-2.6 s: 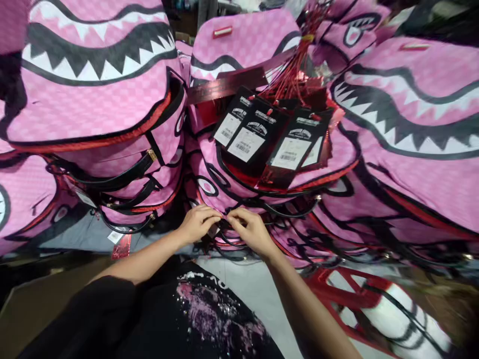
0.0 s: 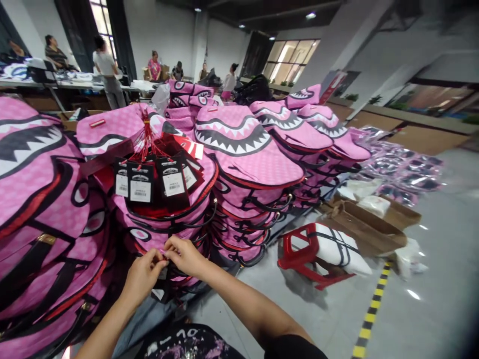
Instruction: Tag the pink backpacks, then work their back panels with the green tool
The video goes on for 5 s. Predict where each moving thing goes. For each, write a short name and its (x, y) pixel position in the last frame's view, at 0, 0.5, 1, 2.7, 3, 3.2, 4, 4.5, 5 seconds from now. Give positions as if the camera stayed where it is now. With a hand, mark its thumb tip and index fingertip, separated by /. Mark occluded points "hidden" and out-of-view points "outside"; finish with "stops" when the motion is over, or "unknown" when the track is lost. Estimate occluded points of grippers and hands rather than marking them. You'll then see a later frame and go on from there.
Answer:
bundle of black and red hang tags: (152, 170) (152, 170) (152, 170) (168, 173) (168, 171) (155, 167) (155, 173) stops
black and red hang tag: (159, 287) (157, 264) (157, 267) (157, 279) (157, 279) (157, 279) (157, 279) hidden hidden
black and red hang tag: hidden hidden hidden hidden (202, 161) (210, 159) (213, 313) (154, 296) (155, 261)
right hand: (166, 254)/(163, 253) (164, 254)/(166, 248) (169, 256)/(171, 252) (161, 115)/(168, 128) (179, 129)/(188, 131) (205, 128)/(215, 137) (211, 274)/(211, 273) (156, 273)/(155, 273) (174, 238)/(171, 231)

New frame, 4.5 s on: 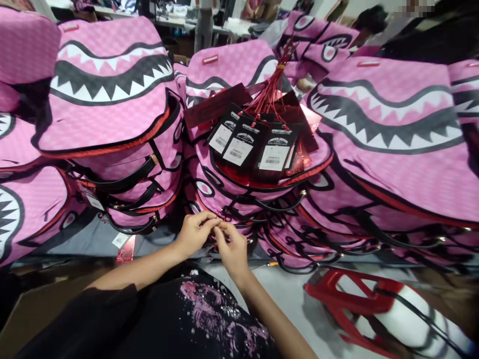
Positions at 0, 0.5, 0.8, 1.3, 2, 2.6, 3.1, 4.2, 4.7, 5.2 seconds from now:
black and red hang tag: (213, 242) (217, 215) (230, 211) (221, 210) (225, 216) (224, 214) (227, 214) (229, 210) (232, 214) (235, 217)
left hand: (216, 217)/(220, 221) (222, 201)/(225, 204) (237, 200)/(238, 204) (226, 197)/(226, 196) (237, 206)/(236, 209) (232, 209)/(228, 208) (234, 210)/(228, 210) (230, 207)/(231, 211) (233, 213)/(238, 213) (237, 211)/(238, 209)
right hand: (219, 227)/(217, 226) (244, 206)/(242, 198) (256, 201)/(251, 200) (256, 198)/(254, 199) (242, 203)/(241, 207) (235, 203)/(234, 211) (235, 204)/(235, 210) (236, 201)/(237, 203) (239, 205)/(240, 204) (240, 204)/(242, 206)

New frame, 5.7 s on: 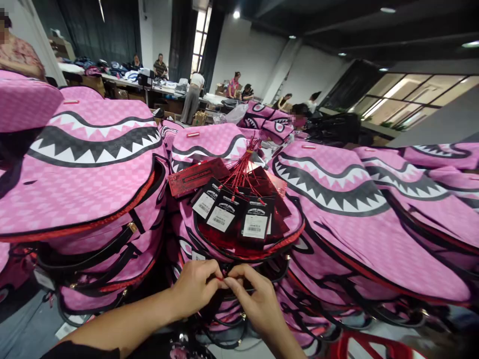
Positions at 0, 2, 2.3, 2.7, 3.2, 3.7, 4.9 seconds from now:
black and red hang tag: (217, 294) (209, 283) (209, 283) (205, 289) (216, 301) stops
red foil hang tag with white label: (66, 329) outside hidden hidden hidden hidden hidden
left hand: (221, 281)/(221, 283) (114, 350)/(118, 346) outside/(122, 356) outside (231, 338)/(233, 330) (250, 150)/(246, 148) unknown
right hand: (228, 276)/(230, 282) (216, 299)/(220, 293) (224, 302)/(226, 298) (236, 309)/(233, 307) (283, 183)/(277, 182) (265, 168)/(259, 170) (367, 307)/(352, 294)

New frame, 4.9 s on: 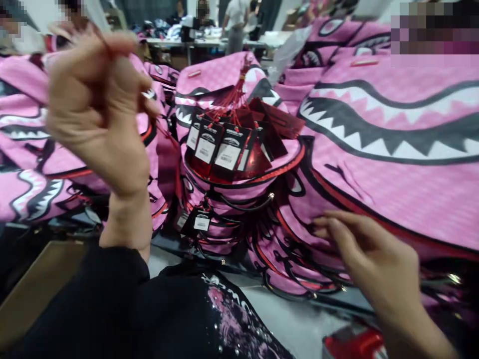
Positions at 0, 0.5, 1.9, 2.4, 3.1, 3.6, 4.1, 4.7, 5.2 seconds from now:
black and red hang tag: hidden (160, 219) (171, 240) (235, 270) (249, 276) (242, 291) (239, 289) (254, 274) (249, 277)
right hand: (320, 221)/(314, 215) (217, 222)/(217, 213) (253, 287)/(254, 269) (256, 285)/(258, 268) (260, 279)/(259, 273) (258, 279)/(259, 287) (259, 276)/(259, 283) (257, 271)/(258, 278) (257, 269)/(256, 276)

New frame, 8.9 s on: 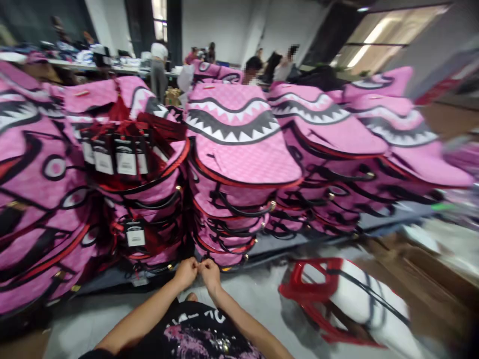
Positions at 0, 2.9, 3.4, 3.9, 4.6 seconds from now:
bundle of black and red hang tags: (120, 145) (139, 152) (121, 150) stops
black and red hang tag: hidden hidden (91, 154) (187, 252) (195, 264)
left hand: (194, 270)/(198, 272) (111, 120)/(114, 121) (36, 71)/(54, 83) (192, 239)/(196, 239) (201, 244)/(199, 246)
right hand: (199, 266)/(200, 270) (112, 99)/(123, 103) (137, 61)/(139, 76) (210, 248)/(206, 238) (215, 249)/(213, 244)

